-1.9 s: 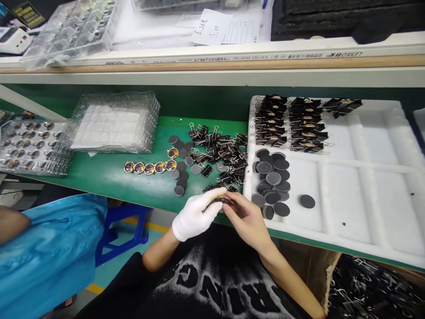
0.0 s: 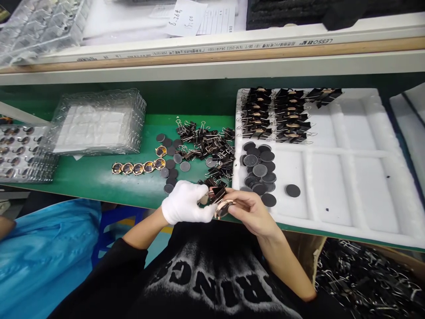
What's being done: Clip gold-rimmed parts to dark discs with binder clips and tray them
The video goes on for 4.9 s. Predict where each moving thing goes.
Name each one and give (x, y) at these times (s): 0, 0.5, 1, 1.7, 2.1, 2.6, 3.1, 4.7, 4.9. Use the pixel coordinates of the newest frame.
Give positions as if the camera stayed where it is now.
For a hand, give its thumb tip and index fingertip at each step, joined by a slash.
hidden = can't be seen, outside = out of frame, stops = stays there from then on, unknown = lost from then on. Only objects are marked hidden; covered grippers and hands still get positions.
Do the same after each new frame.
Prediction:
gold-rimmed round part: (223, 208) (231, 190) (249, 184) (225, 197) (229, 204) (240, 201) (237, 213) (331, 100) (330, 99)
dark disc: (225, 210) (232, 188) (249, 186) (224, 199) (230, 206) (243, 202) (241, 214) (336, 97) (335, 95)
black binder clip: (218, 193) (224, 193) (246, 195) (221, 207) (237, 207) (255, 206) (255, 214) (346, 97) (345, 96)
black binder clip: hidden hidden (187, 152) (206, 189) (214, 196) (223, 201) (231, 213) (323, 99) (323, 97)
left hand: (213, 202)/(198, 203) (213, 204)/(198, 208) (193, 156)/(185, 156) (210, 197)/(191, 196) (216, 206)/(195, 201) (210, 204)/(192, 206) (217, 217)/(195, 214) (198, 184)/(208, 202) (199, 182)/(208, 200)
right hand: (228, 205)/(223, 201) (233, 189)/(231, 185) (253, 178)/(245, 185) (223, 200)/(215, 195) (226, 206)/(218, 203) (231, 208)/(230, 206) (234, 221)/(236, 222) (332, 100)/(334, 94) (333, 99)/(334, 93)

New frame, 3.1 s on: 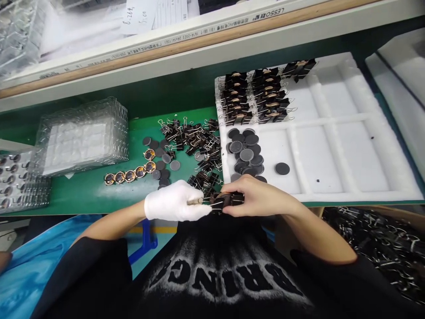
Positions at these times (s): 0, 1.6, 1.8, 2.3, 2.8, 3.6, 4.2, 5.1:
gold-rimmed round part: (223, 201) (305, 73) (304, 72) (298, 76) stops
dark disc: (223, 200) (307, 69) (306, 68) (298, 73) (292, 75) (292, 75) (292, 75) hidden
black binder clip: (235, 198) (317, 68) (316, 67) (306, 72) (300, 75) (300, 75) (300, 75) hidden
black binder clip: (215, 202) (296, 74) (295, 72) (290, 76) (285, 80) (285, 80) (285, 80) hidden
gold-rimmed round part: (150, 167) (150, 167) (150, 167) (150, 167) (150, 167) (151, 168) (193, 187) (211, 176)
dark disc: (282, 168) (282, 168) (282, 168) (282, 168) (280, 170) (243, 179) (189, 187) (210, 177)
left hand: (207, 209)/(187, 209) (184, 180)/(199, 195) (185, 178)/(198, 194) (172, 177)/(186, 186) (155, 170)/(148, 161) (156, 171)/(153, 167) (196, 191)/(204, 173) (171, 144)/(166, 146)
right hand: (225, 210)/(227, 210) (306, 74)/(307, 67) (307, 72)/(307, 66) (296, 81)/(301, 68) (281, 173)/(276, 163) (248, 178)/(246, 171) (207, 195)/(193, 193) (216, 170)/(212, 169)

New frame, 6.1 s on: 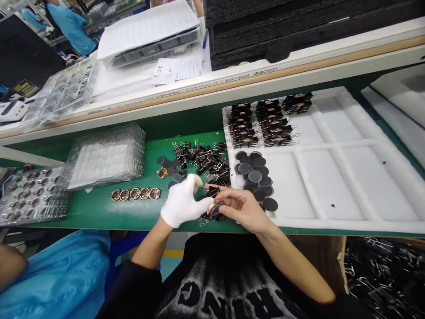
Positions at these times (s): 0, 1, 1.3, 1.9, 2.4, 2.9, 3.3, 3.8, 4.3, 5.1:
gold-rimmed round part: (218, 207) (230, 197) (228, 198) (228, 197) (220, 190) (216, 202) (223, 223) (231, 213) (225, 194) (232, 199)
dark disc: (219, 208) (230, 195) (227, 196) (226, 194) (217, 191) (214, 202) (221, 224) (228, 211) (222, 196) (232, 198)
black binder clip: (209, 194) (219, 198) (218, 199) (217, 194) (224, 184) (221, 199) (229, 235) (244, 218) (237, 190) (245, 199)
black binder clip: hidden hidden hidden (183, 168) (181, 172) (207, 203) (218, 213) (212, 203) (214, 200) (224, 202)
left hand: (207, 197)/(200, 191) (210, 197)/(198, 210) (211, 199)/(197, 211) (182, 168)/(178, 172) (174, 166)/(175, 171) (204, 197)/(203, 200) (212, 222)/(208, 198) (207, 207)/(205, 198) (210, 207)/(208, 206) (215, 204)/(213, 207)
right hand: (218, 208)/(214, 201) (228, 198)/(224, 191) (225, 199)/(221, 193) (232, 199)/(230, 189) (224, 191)/(226, 192) (216, 209)/(216, 199) (223, 223)/(224, 224) (230, 216)/(236, 205) (227, 196)/(227, 193) (269, 214)/(254, 175)

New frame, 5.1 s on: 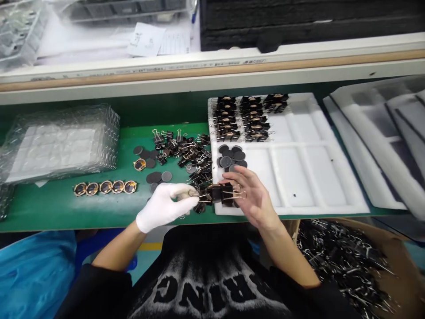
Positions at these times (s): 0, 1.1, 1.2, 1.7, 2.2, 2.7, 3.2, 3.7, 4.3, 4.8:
gold-rimmed round part: (215, 192) (281, 110) (281, 109) (278, 113) stops
dark disc: (215, 192) (281, 108) (281, 108) (278, 111) (278, 111) (278, 111) hidden hidden hidden hidden
black binder clip: (227, 192) (288, 109) (288, 109) (284, 113) (284, 113) (284, 113) hidden hidden hidden hidden
black binder clip: (207, 196) (273, 111) (273, 110) (272, 114) (272, 114) (272, 114) hidden hidden hidden hidden
gold-rimmed round part: (139, 164) (139, 164) (139, 164) (139, 164) (142, 166) (148, 164) (214, 186) (210, 197) (215, 200) (214, 201)
dark disc: hidden hidden hidden hidden (246, 196) (245, 195) (220, 191) (211, 198) (216, 199) (215, 200)
left hand: (197, 198)/(195, 201) (189, 189)/(202, 197) (188, 188)/(201, 196) (152, 177)/(159, 174) (144, 169)/(140, 156) (149, 164)/(148, 153) (213, 192)/(218, 178) (210, 201)/(219, 191) (165, 162)/(161, 162) (162, 161)/(160, 153)
right hand: (248, 207)/(236, 169) (283, 110)/(279, 106) (282, 110)/(278, 106) (273, 133)/(277, 126) (248, 193)/(249, 182) (245, 195)/(249, 188) (231, 204)/(226, 197) (215, 203)/(213, 188) (218, 196)/(215, 192) (216, 197)/(213, 193)

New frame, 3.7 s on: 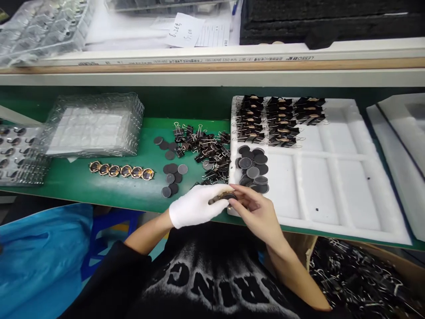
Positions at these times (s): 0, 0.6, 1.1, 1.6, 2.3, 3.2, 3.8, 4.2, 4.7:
gold-rimmed round part: (226, 195) (231, 198) (230, 199) (216, 200) (227, 205) (229, 175) (230, 177) (220, 188) (213, 208)
dark disc: (226, 196) (232, 197) (230, 198) (215, 202) (226, 207) (229, 175) (229, 179) (220, 187) (213, 211)
black binder clip: hidden (181, 151) (181, 149) (213, 169) (219, 191) (222, 182) (221, 185) (216, 198) (227, 200)
black binder clip: hidden hidden hidden hidden hidden hidden hidden (189, 158) (201, 191)
left hand: (226, 198)/(236, 190) (182, 154)/(179, 153) (180, 152)/(179, 145) (206, 162)/(201, 167) (217, 202)/(199, 194) (214, 188)/(206, 198) (202, 170)/(201, 172) (187, 154)/(181, 162) (201, 196)/(193, 191)
right hand: (230, 201)/(229, 186) (235, 194)/(232, 190) (233, 195)/(230, 191) (219, 200)/(215, 195) (222, 206)/(219, 203) (233, 172)/(228, 176) (231, 178)/(228, 175) (220, 189)/(215, 182) (213, 211)/(208, 203)

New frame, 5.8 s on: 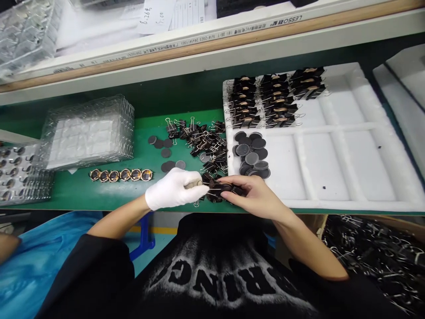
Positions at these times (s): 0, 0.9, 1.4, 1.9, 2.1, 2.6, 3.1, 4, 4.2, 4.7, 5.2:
gold-rimmed round part: (226, 188) (292, 118) (316, 93) (312, 97) stops
dark disc: (226, 187) (293, 116) (317, 91) (312, 96) stops
black binder clip: (238, 190) (303, 118) (325, 94) (321, 97) stops
black binder clip: (215, 190) (283, 118) (304, 96) (303, 100) stops
gold-rimmed round part: (147, 175) (147, 175) (147, 175) (147, 175) (146, 175) (150, 165) (202, 176) (211, 172) (218, 182) (221, 186) (224, 189)
dark disc: hidden hidden hidden hidden hidden (260, 169) (241, 177) (212, 173) (218, 181) (222, 187) (225, 190)
black binder clip: hidden hidden hidden hidden hidden hidden hidden hidden (180, 137) (171, 130) (207, 184)
left hand: (204, 187)/(190, 193) (204, 170)/(216, 186) (196, 172)/(209, 185) (141, 170)/(135, 156) (149, 181)/(146, 170) (158, 168)/(149, 162) (211, 187)/(196, 174) (211, 177)/(214, 168) (185, 143)/(180, 134) (167, 129)/(167, 138) (220, 199)/(187, 194)

